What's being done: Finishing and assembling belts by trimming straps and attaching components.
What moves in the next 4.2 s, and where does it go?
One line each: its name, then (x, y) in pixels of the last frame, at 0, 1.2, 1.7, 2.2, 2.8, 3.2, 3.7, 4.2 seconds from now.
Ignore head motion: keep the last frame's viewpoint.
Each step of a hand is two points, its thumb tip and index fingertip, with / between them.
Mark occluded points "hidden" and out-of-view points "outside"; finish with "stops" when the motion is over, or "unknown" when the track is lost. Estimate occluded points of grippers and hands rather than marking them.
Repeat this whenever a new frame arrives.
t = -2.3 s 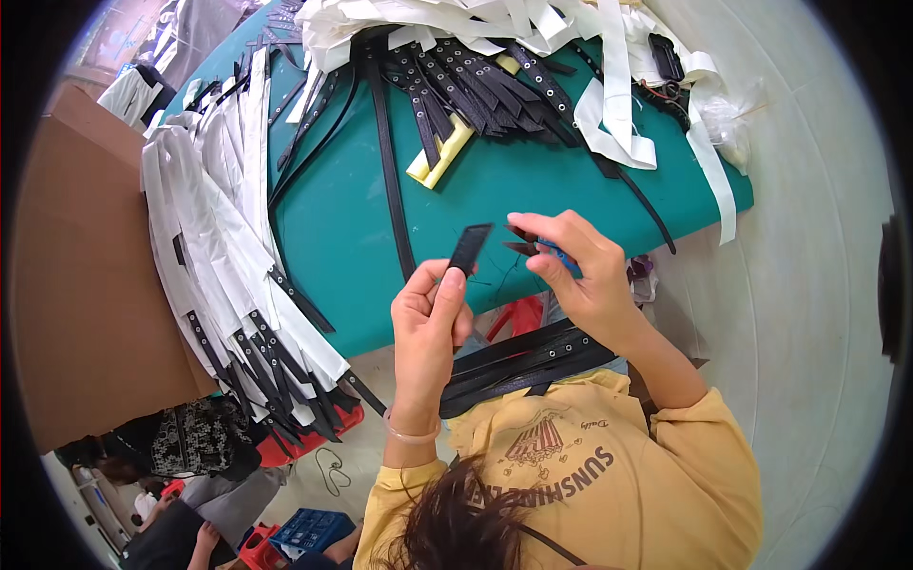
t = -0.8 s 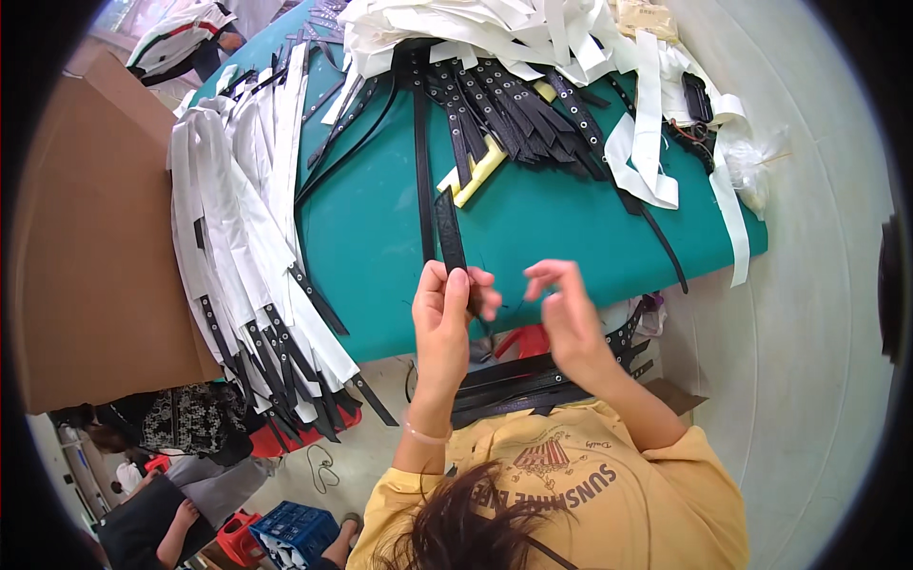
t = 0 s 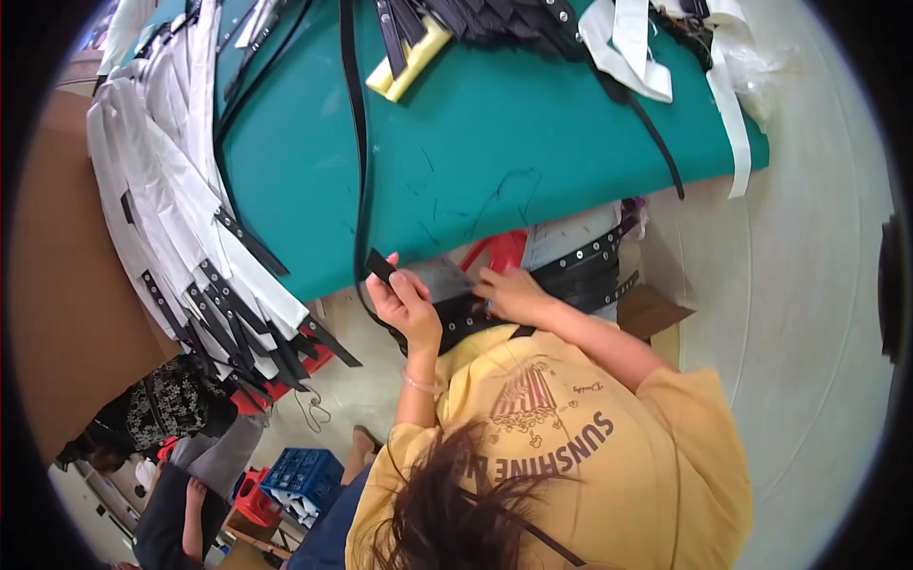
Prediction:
blue-handled thread snips: hidden (555, 290) hidden hidden (516, 207) (522, 207) (517, 215) (501, 150)
black eyelet strap: (362, 214) (340, 217) (339, 228) (332, 222) (326, 172) (331, 172) (332, 174) (325, 185)
left hand: (392, 271)/(396, 257) (407, 278)/(408, 276) (407, 292)/(406, 287) (451, 299)/(467, 282) (437, 215)/(465, 203) (436, 220)/(461, 203) (440, 221)/(466, 206) (452, 242)/(436, 205)
right hand: (488, 309)/(477, 290) (563, 294)/(552, 282) (578, 304)/(580, 253) (573, 273)/(536, 241) (508, 214)/(501, 174) (518, 218)/(512, 179) (503, 223)/(497, 199) (457, 165)/(466, 160)

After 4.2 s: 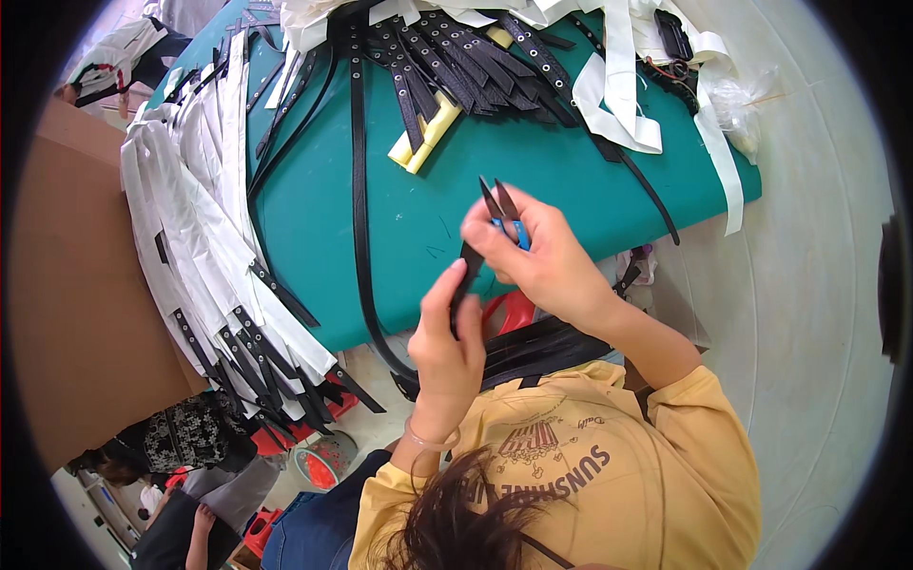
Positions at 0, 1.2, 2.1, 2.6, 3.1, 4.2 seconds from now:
blue-handled thread snips: (506, 221) (546, 230) (812, 299) (754, 307) (445, 110) (569, 206)
black eyelet strap: (361, 249) (394, 253) (531, 364) (491, 425) (508, 362) hidden
black eyelet strap: hidden hidden hidden hidden (408, 88) (378, 92)
left hand: (467, 299)/(454, 268) (443, 302)/(462, 278) (326, 358)/(326, 357) (276, 427)/(299, 434) (400, 408)/(402, 414) (402, 147)/(410, 166)
right hand: (470, 235)/(478, 229) (506, 238)/(514, 219) (841, 286)/(833, 290) (746, 292)/(740, 303) (423, 126)/(442, 120) (539, 212)/(537, 225)

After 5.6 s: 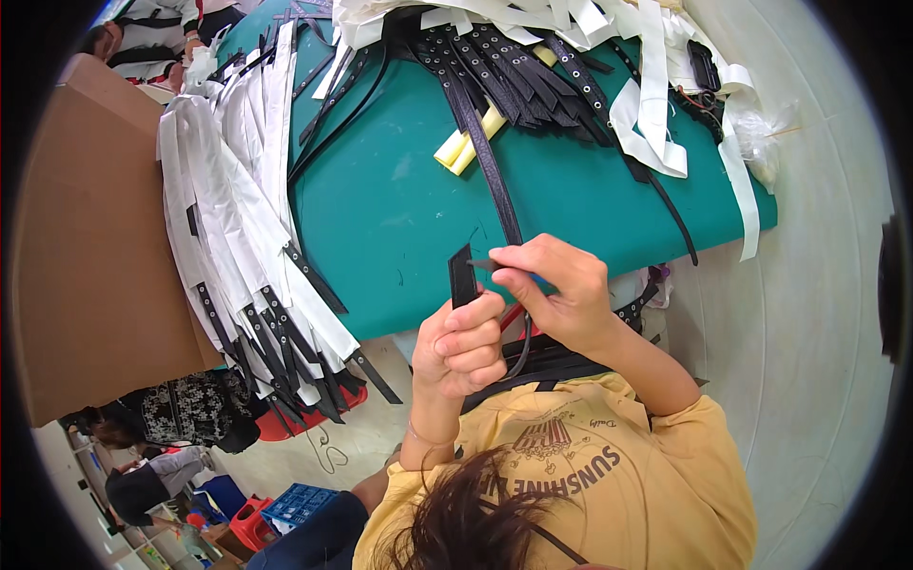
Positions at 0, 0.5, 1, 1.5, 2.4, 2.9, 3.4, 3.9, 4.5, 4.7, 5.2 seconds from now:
blue-handled thread snips: (496, 266) (523, 289) (516, 299) (504, 298) (539, 271) (533, 271) (512, 288) (555, 229) (655, 220) (771, 207) hidden
black eyelet strap: (499, 192) (471, 206) (476, 195) (475, 194) (476, 195) (481, 195) (477, 198) (481, 216) (481, 301) (583, 299) (530, 346)
left hand: (467, 290)/(446, 322) (439, 279)/(465, 260) (477, 304)/(498, 270) (479, 308)/(504, 289) (481, 305)/(506, 288) (453, 303)/(496, 295) (465, 305)/(484, 270) (441, 306)/(474, 280) (216, 435)/(223, 448) (258, 405)/(259, 412) (332, 388)/(333, 387)
right hand: (498, 282)/(498, 257) (503, 308)/(515, 266) (505, 306)/(514, 278) (507, 308)/(512, 286) (521, 276)/(535, 256) (505, 279)/(514, 256) (501, 297)/(515, 270) (531, 238)/(525, 219) (628, 213)/(653, 210) (755, 154)/(752, 177) (675, 333)/(686, 319)

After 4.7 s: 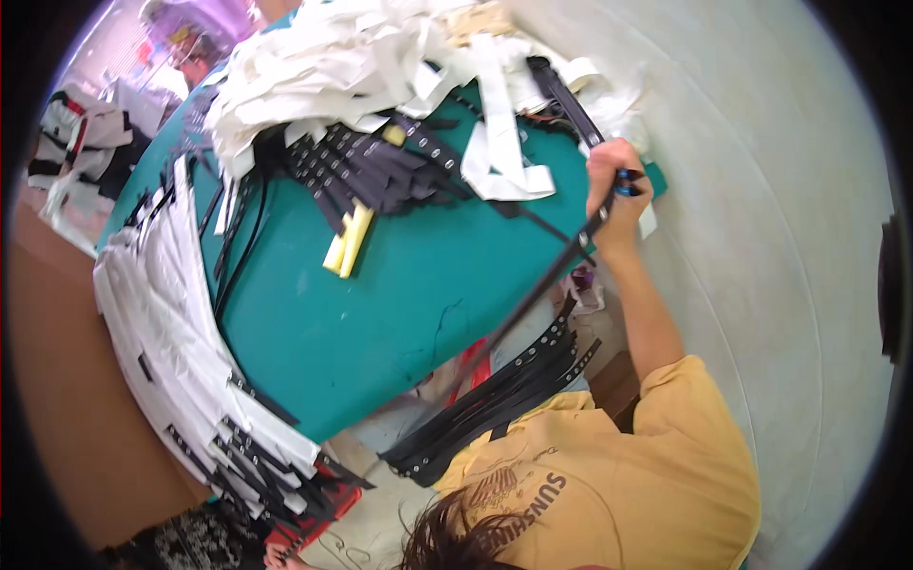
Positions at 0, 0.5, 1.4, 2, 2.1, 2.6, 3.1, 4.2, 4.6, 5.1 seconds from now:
blue-handled thread snips: (626, 184) hidden hidden (341, 212) (333, 202) (415, 307) (416, 313) (408, 335) stops
black eyelet strap: (492, 342) (478, 397) (407, 430) (459, 390) (459, 390) hidden hidden hidden hidden hidden
black eyelet strap: hidden hidden hidden (338, 174) (324, 172) (311, 280) (346, 274) (370, 283) stops
left hand: (257, 524)/(259, 529) (320, 492)/(320, 491) (334, 520)/(330, 515) (387, 475)/(396, 474) (406, 487)/(413, 482) (373, 347)/(384, 338) (367, 352)/(383, 334) (377, 369)/(395, 341) (371, 368)/(394, 343) (376, 370)/(400, 347)
right hand: (591, 145)/(598, 167) (596, 334)/(602, 318) (432, 329)/(431, 328) (342, 220)/(358, 201) (338, 219)/(352, 205) (406, 295)/(393, 330) (416, 322)/(403, 296) (425, 341)/(406, 319) stops

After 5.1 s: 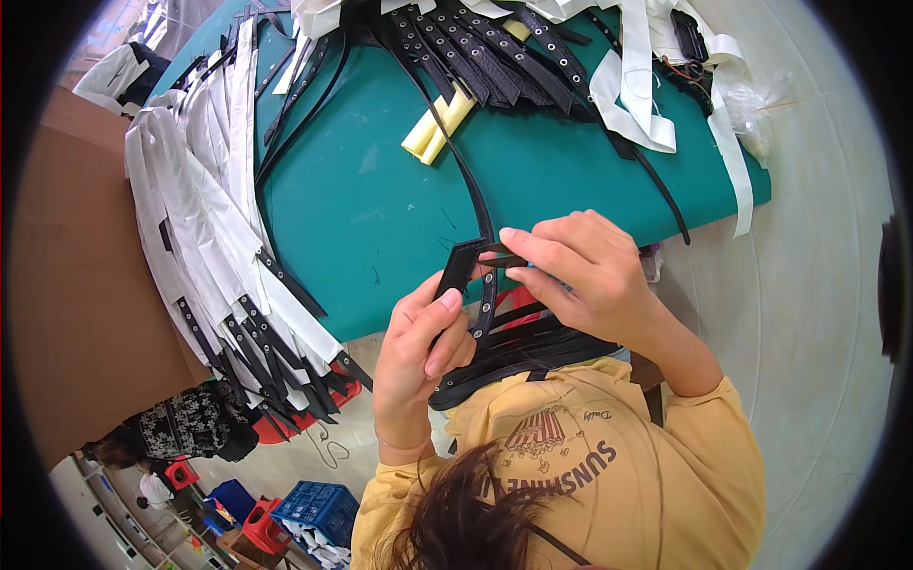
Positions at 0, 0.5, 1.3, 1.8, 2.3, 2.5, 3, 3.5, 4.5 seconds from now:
blue-handled thread snips: (506, 258) (521, 265) (517, 227) (488, 235) (487, 256) (486, 264) (486, 269) (477, 277) (483, 250)
black eyelet strap: (471, 182) (471, 188) (433, 194) (461, 187) (473, 137) (479, 172) (478, 176) (472, 177) (467, 174)
left hand: (450, 287)/(484, 266) (454, 293)/(490, 269) (459, 286)/(448, 275) (429, 282)/(420, 253) (423, 277)/(445, 245) (423, 284)/(449, 249) (432, 293)/(457, 256) (425, 292)/(461, 263) (428, 306)/(446, 267)
right hand: (523, 273)/(512, 238) (526, 273)/(515, 241) (466, 250)/(493, 256) (488, 244)/(483, 207) (479, 218)/(472, 202) (477, 269)/(480, 231) (481, 278)/(485, 253) (476, 278)/(479, 255) (479, 263)/(486, 228)

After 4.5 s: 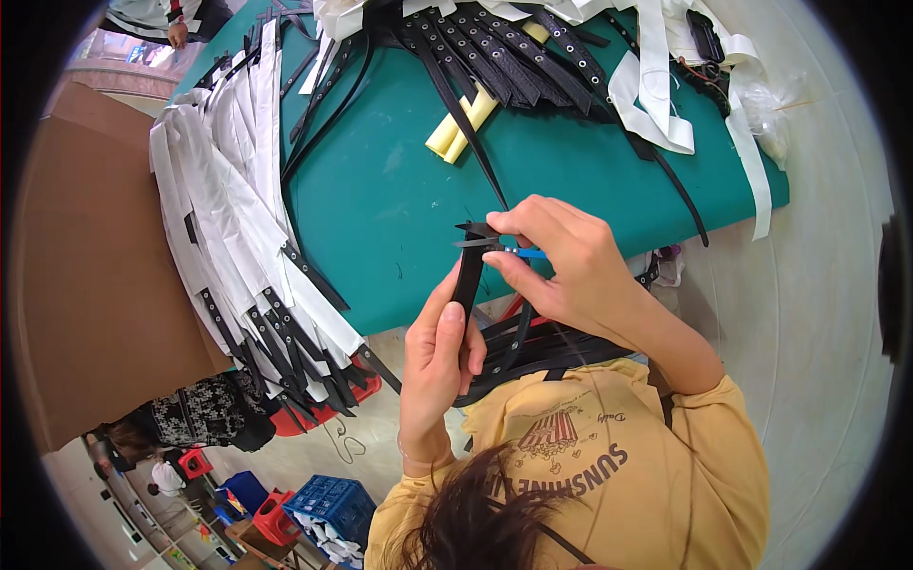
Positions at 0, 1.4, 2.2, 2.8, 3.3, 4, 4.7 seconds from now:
blue-handled thread snips: (502, 244) (775, 258) (645, 209) (565, 248) (685, 170) (585, 329) (635, 200)
black eyelet strap: (488, 171) (597, 343) hidden hidden hidden hidden hidden
black eyelet strap: hidden hidden (497, 78) (486, 110) (607, 296) (529, 344) (542, 316)
left hand: (449, 298)/(467, 261) (370, 380)/(381, 381) (463, 300)/(447, 286) (438, 265)/(470, 296) (434, 391)/(430, 391) (458, 226)/(476, 217) (536, 277)/(534, 333)
right hand: (498, 256)/(505, 222) (770, 234)/(755, 230) (600, 233)/(600, 226) (579, 180)/(544, 206) (650, 156)/(628, 193) (542, 330)/(527, 351) (624, 188)/(561, 194)

